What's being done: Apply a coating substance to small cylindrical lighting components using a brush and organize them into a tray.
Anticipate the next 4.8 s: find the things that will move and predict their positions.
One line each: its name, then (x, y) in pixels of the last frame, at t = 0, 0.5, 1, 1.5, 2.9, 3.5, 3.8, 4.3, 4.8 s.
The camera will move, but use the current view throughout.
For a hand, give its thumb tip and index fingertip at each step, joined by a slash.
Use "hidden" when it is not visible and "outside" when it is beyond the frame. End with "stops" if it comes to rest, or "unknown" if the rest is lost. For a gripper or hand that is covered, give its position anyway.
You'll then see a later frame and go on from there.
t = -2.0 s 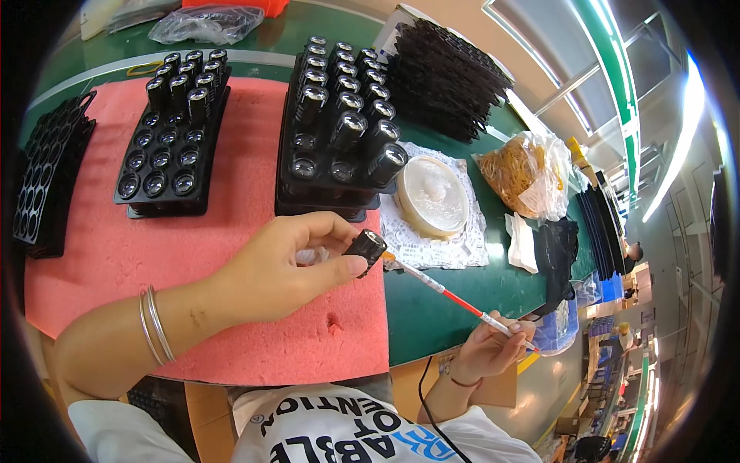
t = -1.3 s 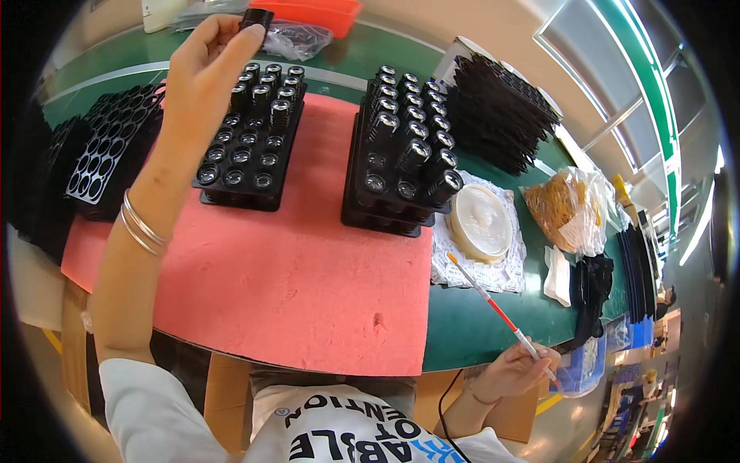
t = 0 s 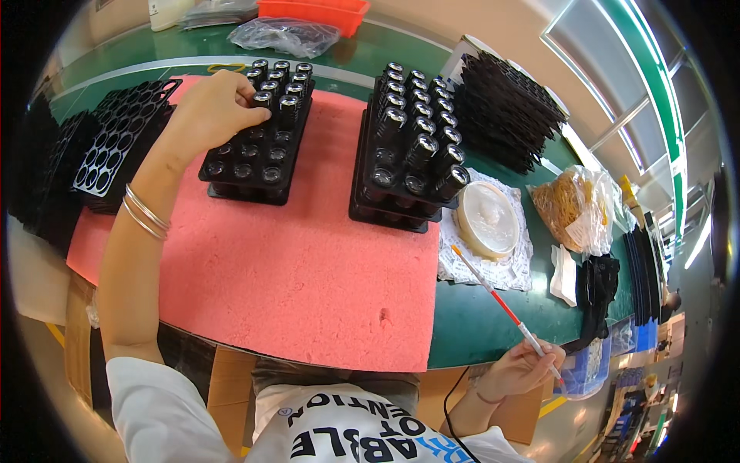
red and silver paintbrush: (506, 308) (504, 311) (521, 300) (534, 298) (487, 319) (489, 316) (493, 323) (489, 321) (498, 323)
white tissue strip: hidden hidden hidden (344, 220) (360, 255) (359, 256) (361, 258) (363, 259) (376, 265)
black cylindrical lighting component: (392, 124) (392, 124) (387, 117) (385, 267) (403, 260) (403, 260) (404, 263) (404, 263) (416, 277)
left hand: (263, 114)/(243, 107) (335, 112)/(307, 100) (390, 143)/(376, 120) (374, 280)/(382, 260) (400, 287)/(393, 262) (398, 283)/(398, 262) (400, 288)/(400, 266) (402, 290)/(396, 268) (403, 299)/(407, 268)
right hand: (559, 356)/(542, 350) (554, 360)/(542, 347) (554, 355)/(546, 340) (561, 336)/(547, 322) (553, 358)/(541, 350) (551, 356)/(540, 347) (559, 359)/(545, 351) stops

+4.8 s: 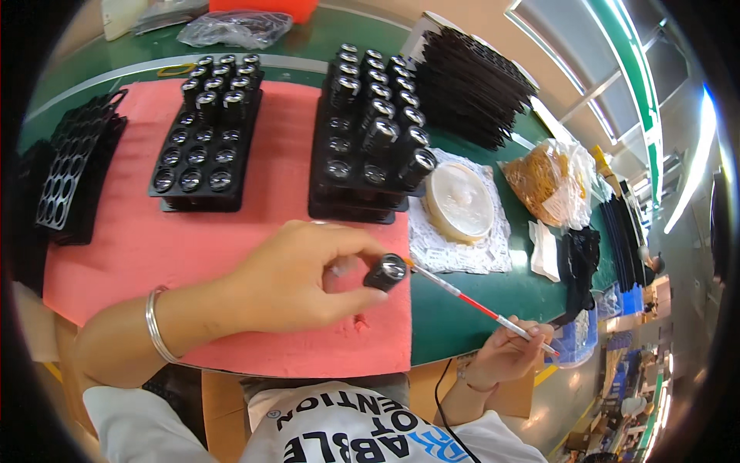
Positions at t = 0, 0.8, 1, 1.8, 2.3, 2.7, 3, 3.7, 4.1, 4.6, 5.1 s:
red and silver paintbrush: (481, 308) (481, 306) (480, 307) (484, 303) (511, 285) (510, 281) (505, 274) (470, 315) (466, 309) (470, 303) (467, 313)
white tissue strip: (341, 265) hidden hidden (276, 80) (319, 112) (283, 201) (285, 204) (320, 253) stops
black cylindrical lighting component: (386, 273) (179, 104) (185, 106) stops
black cylindrical lighting component: (380, 135) (380, 135) (380, 135) (380, 135) (384, 187) (339, 259) (341, 265) (368, 256) stops
left hand: (374, 299)/(376, 265) (178, 117)/(170, 110) (183, 120)/(177, 115) (347, 151)/(326, 119) (374, 202)/(374, 172) (324, 268)/(326, 246) (329, 270)/(330, 249) (367, 281)/(354, 258) (365, 283)/(353, 258) (364, 282)/(359, 261) (370, 284)/(358, 264)
right hand: (548, 336)/(533, 335) (547, 336)/(531, 335) (545, 336)/(530, 337) (546, 340)/(531, 331) (549, 334)/(536, 320) (543, 319)/(528, 305) (551, 314)/(532, 305) (546, 347)/(531, 340) (540, 345)/(526, 335) (538, 340)/(526, 332) (535, 349)/(531, 347)

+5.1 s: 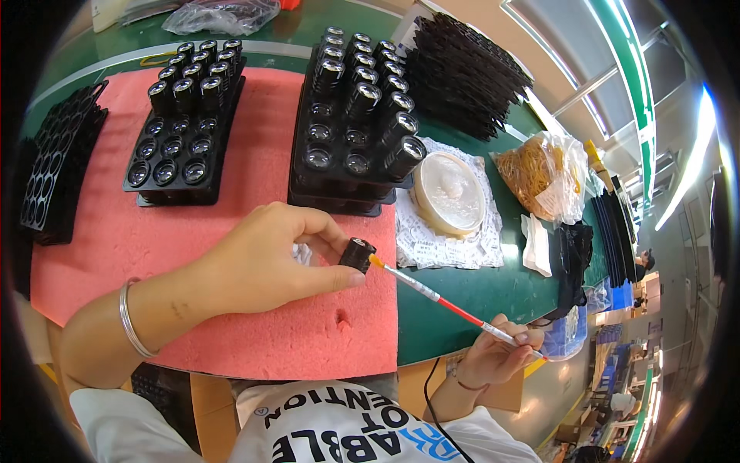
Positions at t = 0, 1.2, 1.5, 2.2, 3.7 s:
red and silver paintbrush: (457, 310) (466, 302) (469, 297) (471, 300) (513, 272)
white tissue strip: (302, 252) (302, 257) (262, 181) hidden (296, 183)
black cylindrical lighting component: (356, 256) (365, 264) (343, 182) (208, 106) (205, 110)
black cylindrical lighting component: (364, 100) (364, 100) (364, 100) (364, 100) (356, 256)
left hand: (354, 283)/(342, 260) (353, 288)/(362, 261) (314, 221)/(313, 170) (199, 122)/(185, 106) (340, 261)/(355, 234)
right hand: (527, 349)/(523, 346) (533, 341)/(521, 335) (535, 342)/(520, 336) (534, 339)/(520, 331) (543, 318)/(531, 302)

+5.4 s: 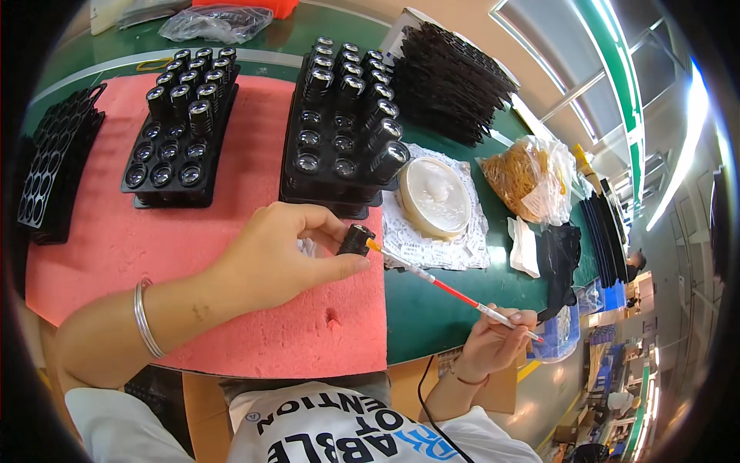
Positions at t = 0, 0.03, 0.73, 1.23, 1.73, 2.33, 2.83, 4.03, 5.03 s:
red and silver paintbrush: (456, 293) (456, 293) (461, 290) (461, 295) (456, 292) (458, 295) (477, 288) (475, 284) (485, 279)
black cylindrical lighting component: (356, 242) (356, 241) (361, 241) (360, 239) (362, 236) (367, 243) (257, 30) (178, 113) (176, 117)
left hand: (361, 269)/(343, 246) (361, 268)/(343, 246) (358, 258)/(363, 241) (364, 265)/(349, 246) (364, 259)/(355, 245) (363, 260)/(366, 242) (251, 67)/(245, 42) (170, 131)/(153, 123) (314, 288)/(336, 294)
right hand: (532, 330)/(515, 320) (531, 329)/(515, 319) (529, 325)/(512, 316) (523, 338)/(517, 325) (517, 332)/(511, 321) (518, 333)/(510, 325) (525, 331)/(519, 322) stops

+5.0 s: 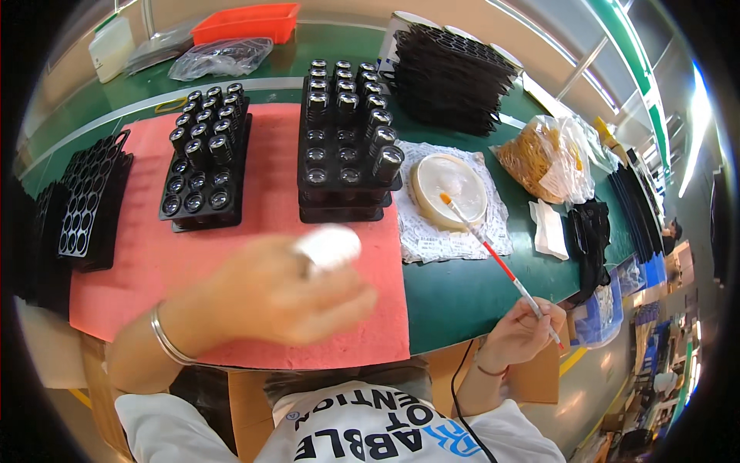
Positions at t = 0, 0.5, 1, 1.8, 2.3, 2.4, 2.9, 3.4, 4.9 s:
red and silver paintbrush: (503, 265) (519, 263) (515, 222) (479, 213) stops
white tissue strip: (327, 248) (358, 266) (351, 269) (379, 330) (394, 317) (396, 314) (396, 301) (397, 300) (392, 313)
left hand: (333, 284)/(351, 287) (359, 333)/(383, 318) (361, 337)/(393, 314) (365, 391)/(426, 399) (368, 378)/(409, 383) (368, 383)/(395, 377) (368, 398)/(372, 388) (369, 408)/(383, 398) (369, 419)/(343, 397)
right hand: (552, 317)/(545, 307) (556, 324)/(550, 308) (563, 246)/(548, 240) (398, 331)/(397, 311) (422, 305)/(410, 298) (422, 304)/(411, 297) (425, 292)/(419, 288) (428, 294)/(421, 289) (411, 319)/(400, 306)

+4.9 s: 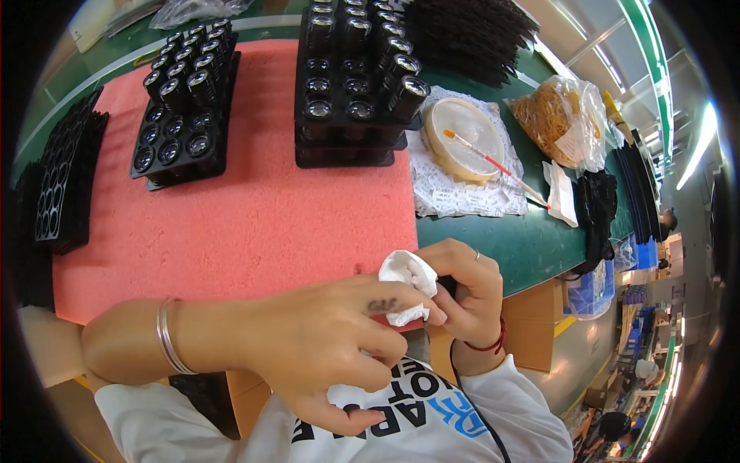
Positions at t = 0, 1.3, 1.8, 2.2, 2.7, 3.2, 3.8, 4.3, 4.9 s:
white tissue strip: (407, 278) (428, 283) (419, 264) (413, 272) (443, 293) (461, 271) (438, 261) (434, 251) (427, 260)
left hand: (384, 405)/(352, 381) (387, 410)/(336, 383) (379, 411)/(336, 384) (379, 405)/(341, 379) (365, 362)/(355, 353) (376, 376)/(356, 358) (402, 308)/(415, 236) (389, 306)/(415, 224) (392, 321)/(423, 206)
right hand: (424, 283)/(415, 269) (485, 270)/(449, 278) (431, 295)/(447, 236) (437, 276)/(447, 231) (434, 333)/(468, 256) (406, 330)/(520, 205) (463, 293)/(500, 230) (452, 284)/(502, 213) (452, 262)/(474, 204)

